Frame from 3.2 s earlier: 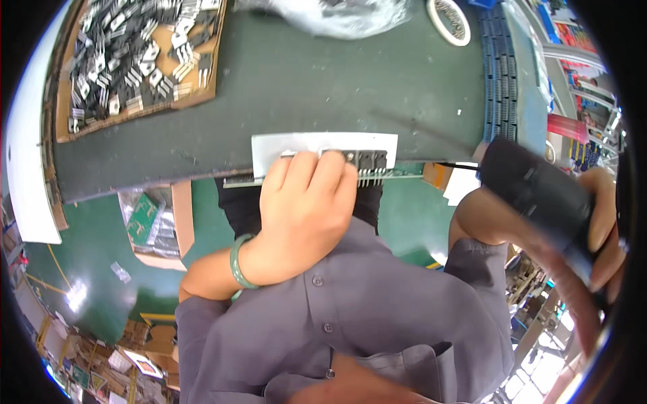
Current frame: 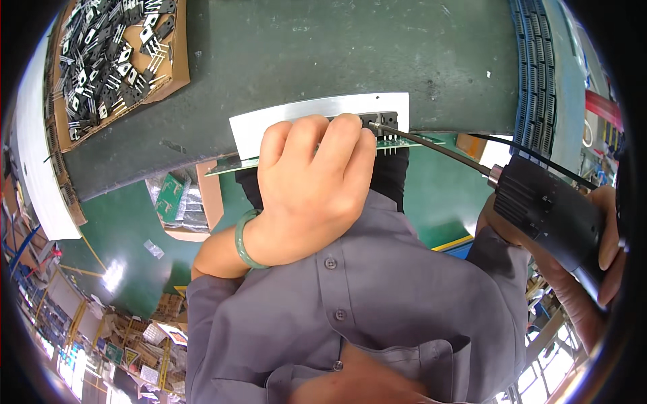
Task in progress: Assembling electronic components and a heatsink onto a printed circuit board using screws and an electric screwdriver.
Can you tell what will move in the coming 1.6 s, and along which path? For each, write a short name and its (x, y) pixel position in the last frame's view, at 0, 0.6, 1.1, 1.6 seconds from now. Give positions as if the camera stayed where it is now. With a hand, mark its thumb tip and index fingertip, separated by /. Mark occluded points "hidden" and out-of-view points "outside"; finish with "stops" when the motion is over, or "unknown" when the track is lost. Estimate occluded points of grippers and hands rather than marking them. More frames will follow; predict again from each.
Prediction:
black electric screwdriver: hidden hidden (541, 212) (521, 195)
left hand: (344, 155)/(362, 133) (350, 160)/(365, 134) (358, 156)/(356, 159) (360, 156)/(370, 132)

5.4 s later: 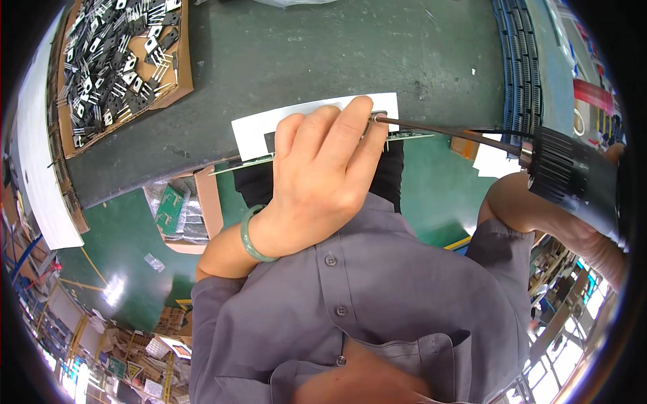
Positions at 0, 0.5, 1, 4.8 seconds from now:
left hand: (358, 145)/(372, 118) (358, 153)/(366, 131) (357, 152)/(375, 129) (336, 167)/(318, 135)

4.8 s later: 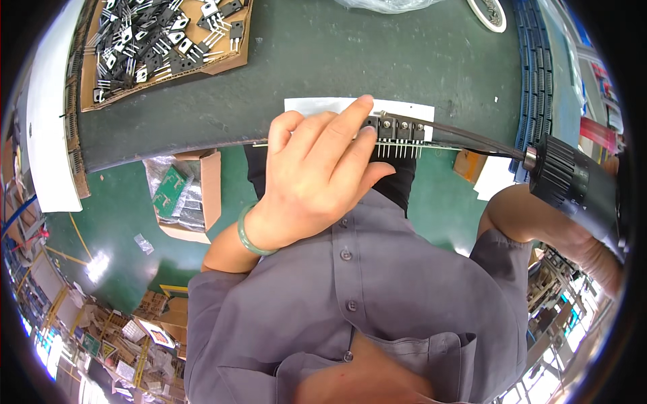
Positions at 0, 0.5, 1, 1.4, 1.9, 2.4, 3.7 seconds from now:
black electric screwdriver: hidden hidden (531, 212) (534, 206) (530, 200) (507, 195) hidden
left hand: (370, 167)/(364, 133) (344, 146)/(358, 126) (340, 144)/(355, 122) (340, 147)/(360, 122) (346, 143)/(363, 121) (351, 146)/(359, 119) (345, 148)/(325, 108)

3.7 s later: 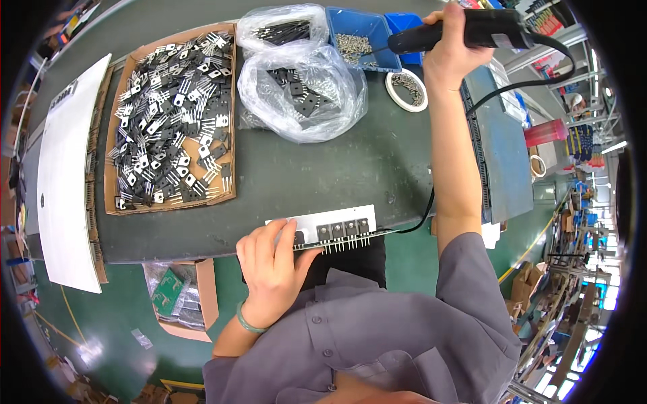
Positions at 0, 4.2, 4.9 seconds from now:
black electric screwdriver: (450, 32) (470, 243) (492, 210)
left hand: (313, 247)/(292, 223) (292, 252)/(288, 229) (288, 243)/(288, 227)
right hand: (450, 7)/(452, 15) (587, 330)/(605, 286) (558, 329)/(595, 238)

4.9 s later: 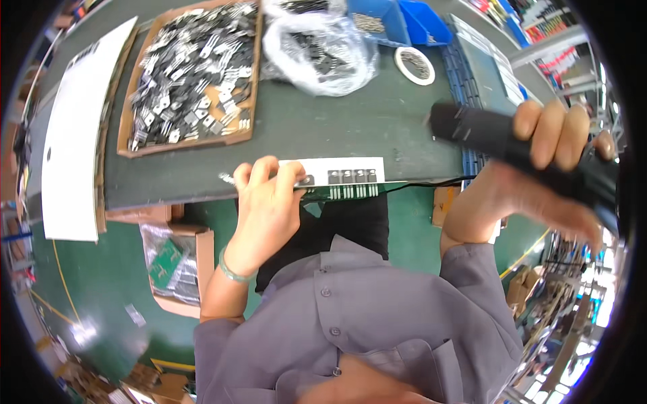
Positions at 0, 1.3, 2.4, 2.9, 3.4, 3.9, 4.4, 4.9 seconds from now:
black electric screwdriver: (500, 134) (515, 66) hidden hidden hidden (501, 168) stops
small silver screw: hidden (431, 34) (344, 167) (355, 155) (366, 145) (375, 136) (377, 141) (380, 149)
left hand: (299, 192)/(303, 170) (349, 186)/(349, 151) (338, 175)/(337, 165) (340, 184)/(329, 139) (309, 154)/(310, 115) (275, 12)/(276, 7) (282, 15)/(282, 10) (284, 14)/(286, 10)
right hand: (579, 261)/(594, 149) (565, 76)/(547, 67) unknown

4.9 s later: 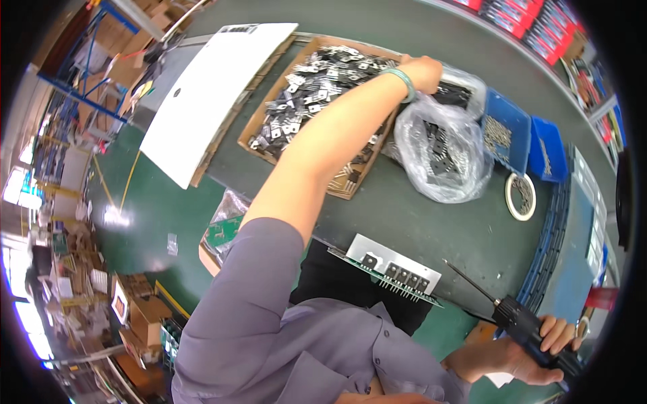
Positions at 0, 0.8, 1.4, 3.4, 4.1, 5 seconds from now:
black electric screwdriver: (528, 331) (524, 338) (514, 367) hidden (508, 329) (502, 320)
thin black wire with ring terminal: hidden (423, 66) (456, 236) (461, 267) (462, 275) (464, 285)
small silver screw: (445, 261) (439, 266) (429, 281) hidden (431, 269) (429, 269)
left hand: (427, 87)/(430, 82) (425, 61)/(423, 60) (444, 242)/(449, 241) (435, 273)/(442, 263) (437, 279)/(445, 269) (438, 281)/(448, 266)
right hand: (551, 377)/(570, 345) (546, 396)/(573, 352) unknown

